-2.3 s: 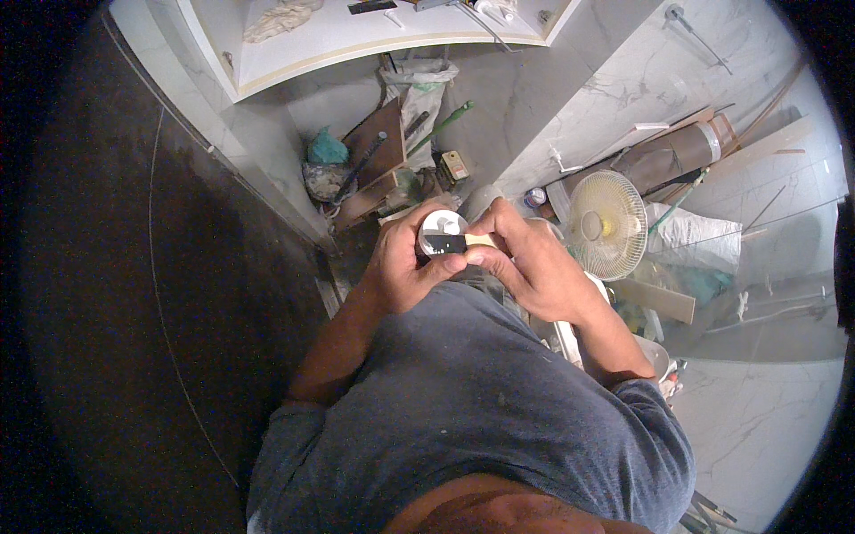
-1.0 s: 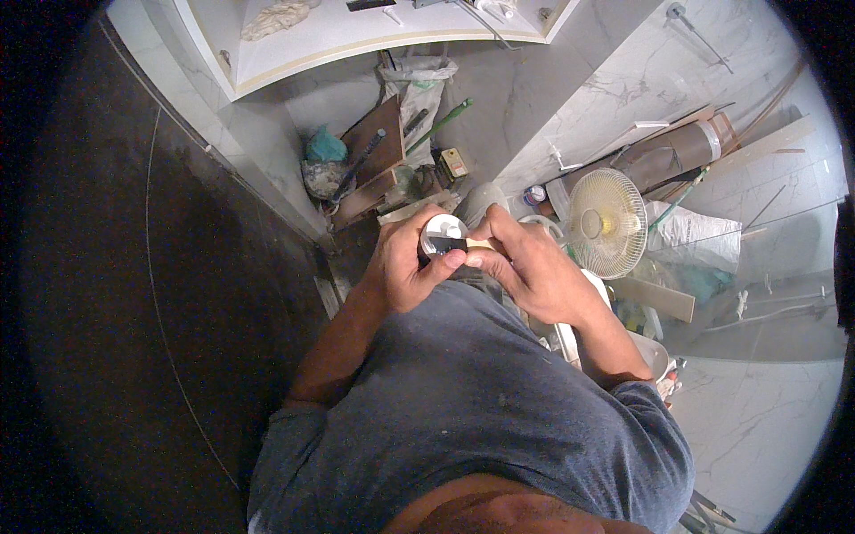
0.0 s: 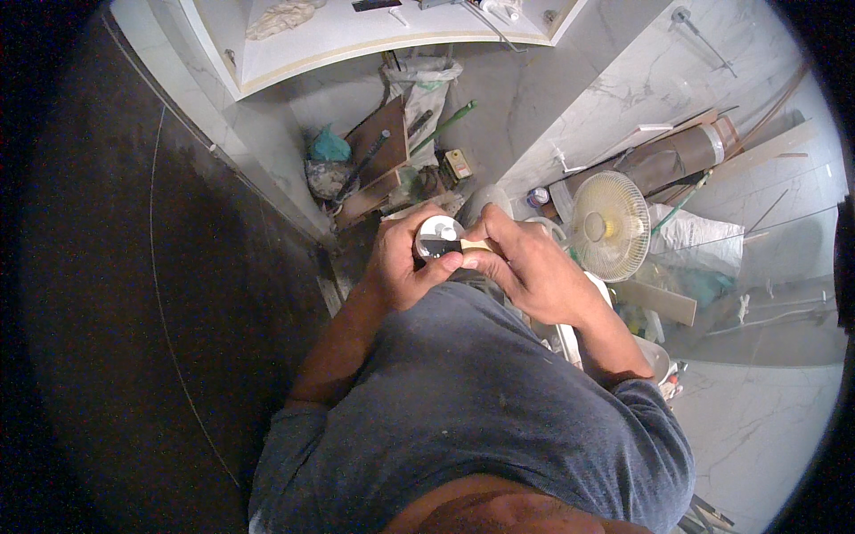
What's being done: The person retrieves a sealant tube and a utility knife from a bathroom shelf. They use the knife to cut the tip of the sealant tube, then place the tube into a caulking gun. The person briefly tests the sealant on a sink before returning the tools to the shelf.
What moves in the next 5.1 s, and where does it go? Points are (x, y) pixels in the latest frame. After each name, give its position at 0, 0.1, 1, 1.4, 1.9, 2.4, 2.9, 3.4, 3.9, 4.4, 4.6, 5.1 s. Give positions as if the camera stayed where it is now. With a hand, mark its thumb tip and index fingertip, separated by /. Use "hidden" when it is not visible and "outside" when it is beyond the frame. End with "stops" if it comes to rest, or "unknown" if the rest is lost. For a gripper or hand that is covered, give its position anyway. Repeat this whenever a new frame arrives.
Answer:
black, yellow and white sealant tube: (437, 246) (438, 245) (438, 255) (444, 246) (442, 243) (439, 239) (437, 250) (417, 252) (420, 242) (426, 237) stops
wooden-handled knife with black blade: (462, 246) (462, 245) (463, 254) (470, 245) (468, 242) (466, 237) (462, 248) (463, 225) (463, 220) (459, 235) (459, 239) (459, 242)
left hand: (462, 255)/(450, 231) (461, 256)/(449, 236) (459, 268)/(449, 255) (470, 256)/(456, 236) (469, 252)/(453, 227) (468, 246)/(447, 216) (457, 264)/(447, 251) (462, 262)/(442, 211) (459, 248)/(449, 201) (456, 249)/(443, 208) stops
right hand: (464, 260)/(479, 241) (465, 261)/(478, 240) (471, 267)/(479, 246) (474, 261)/(487, 242) (474, 258)/(487, 236) (469, 254)/(483, 236) (469, 265)/(476, 244) (469, 239)/(479, 224) (469, 236)/(482, 219) (463, 249)/(480, 232) (464, 254)/(481, 235) (464, 257)/(484, 238)

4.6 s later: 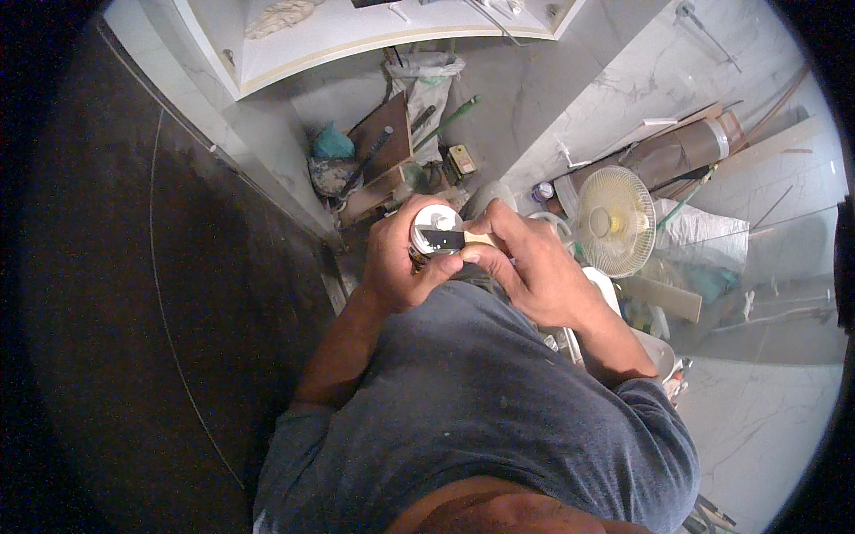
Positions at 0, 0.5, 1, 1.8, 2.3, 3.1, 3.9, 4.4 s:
left hand: (460, 254)/(446, 208) (461, 252)/(443, 205) (457, 250)/(435, 197) (452, 249)/(439, 204) (457, 256)/(451, 216) (461, 247)/(450, 213) (458, 232)/(444, 203) (458, 232)/(444, 206)

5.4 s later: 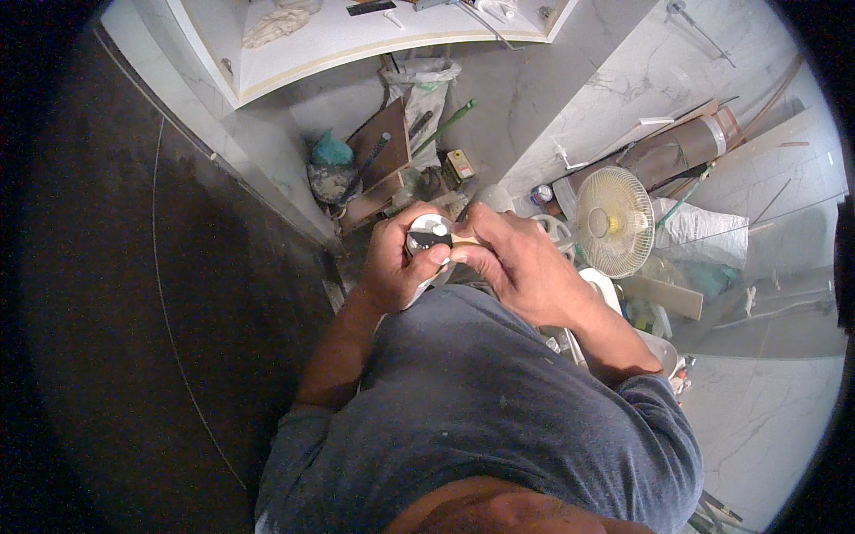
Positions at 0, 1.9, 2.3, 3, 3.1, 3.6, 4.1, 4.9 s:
left hand: (446, 251)/(445, 227) (449, 244)/(442, 210) (451, 245)/(442, 213) (452, 247)/(445, 217) (450, 248)/(445, 219) (448, 253)/(445, 240) (449, 244)/(446, 227) (457, 236)/(447, 212)

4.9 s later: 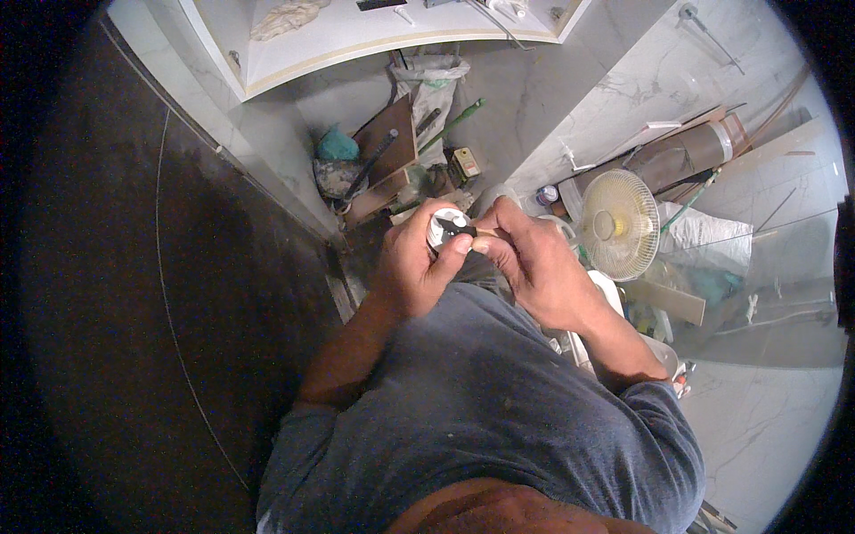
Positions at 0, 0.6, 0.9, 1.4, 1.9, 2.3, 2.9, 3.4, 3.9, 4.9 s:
black, yellow and white sealant tube: (445, 236) (429, 252) (440, 238) (439, 235) (435, 231) (440, 234) (447, 235) (445, 239) (447, 233) (451, 230)
left hand: (466, 237)/(456, 213) (471, 263)/(455, 211) (471, 247)/(460, 201) (466, 245)/(455, 202) (464, 236)/(454, 200) (463, 241)/(453, 206) (464, 241)/(455, 207) (457, 242)/(457, 216) (461, 237)/(457, 211) (465, 231)/(460, 208)
right hand: (480, 245)/(493, 235) (475, 242)/(489, 233) (482, 239)/(492, 225) (478, 242)/(474, 220) (476, 241)/(466, 211) (480, 246)/(494, 232) (481, 247)/(498, 240) (479, 249)/(495, 239) (479, 244)/(497, 233) (486, 240)/(500, 231)

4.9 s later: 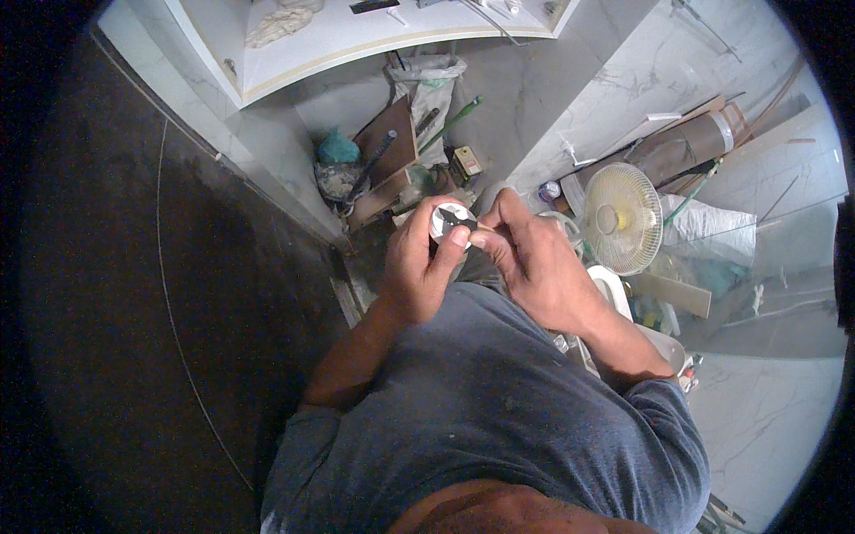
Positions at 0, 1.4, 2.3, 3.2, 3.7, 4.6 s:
black, yellow and white sealant tube: (449, 228) (451, 230) (448, 224) (429, 252) (439, 242) (438, 241)
wooden-handled knife with black blade: (477, 227) (478, 231) (467, 225) (452, 228) (459, 241) (468, 239)
left hand: (463, 228)/(458, 206) (463, 233)/(457, 209) (450, 224)/(445, 205) (447, 237)/(440, 203) (457, 262)/(461, 223) (460, 255)/(453, 215)
right hand: (483, 237)/(498, 227) (480, 244)/(496, 231) (468, 236)/(487, 224) (460, 240)/(473, 221) (469, 255)/(471, 233) (472, 251)/(485, 233)

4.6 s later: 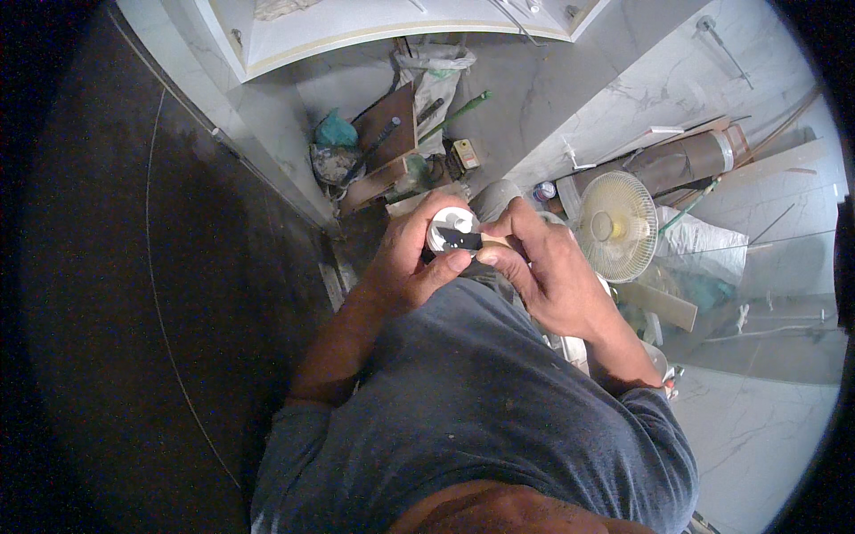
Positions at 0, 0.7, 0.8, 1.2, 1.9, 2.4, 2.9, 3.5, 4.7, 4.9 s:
black, yellow and white sealant tube: (448, 239) (450, 237) (451, 237) (451, 235) (439, 236) (428, 273) (423, 239) (484, 235) (564, 359) (563, 362)
wooden-handled knife with black blade: (481, 240) (481, 237) (480, 237) (476, 235) (463, 235) (477, 219) (577, 305) (664, 284) (560, 424) (561, 414)
left hand: (470, 256)/(465, 213) (473, 244)/(462, 208) (472, 241)/(462, 209) (467, 236)/(459, 207) (466, 246)/(456, 215) (477, 260)/(463, 221) (424, 196)/(441, 199) (504, 225)/(493, 222) (566, 384)/(573, 372) (562, 386)/(569, 374)
right hand: (485, 254)/(497, 236) (484, 252)/(503, 234) (484, 252)/(503, 234) (477, 249)/(499, 232) (472, 249)/(488, 233) (486, 222)/(496, 219) (619, 390)/(518, 304) (698, 354)/(665, 275) (560, 427)/(551, 423) (558, 417)/(551, 416)

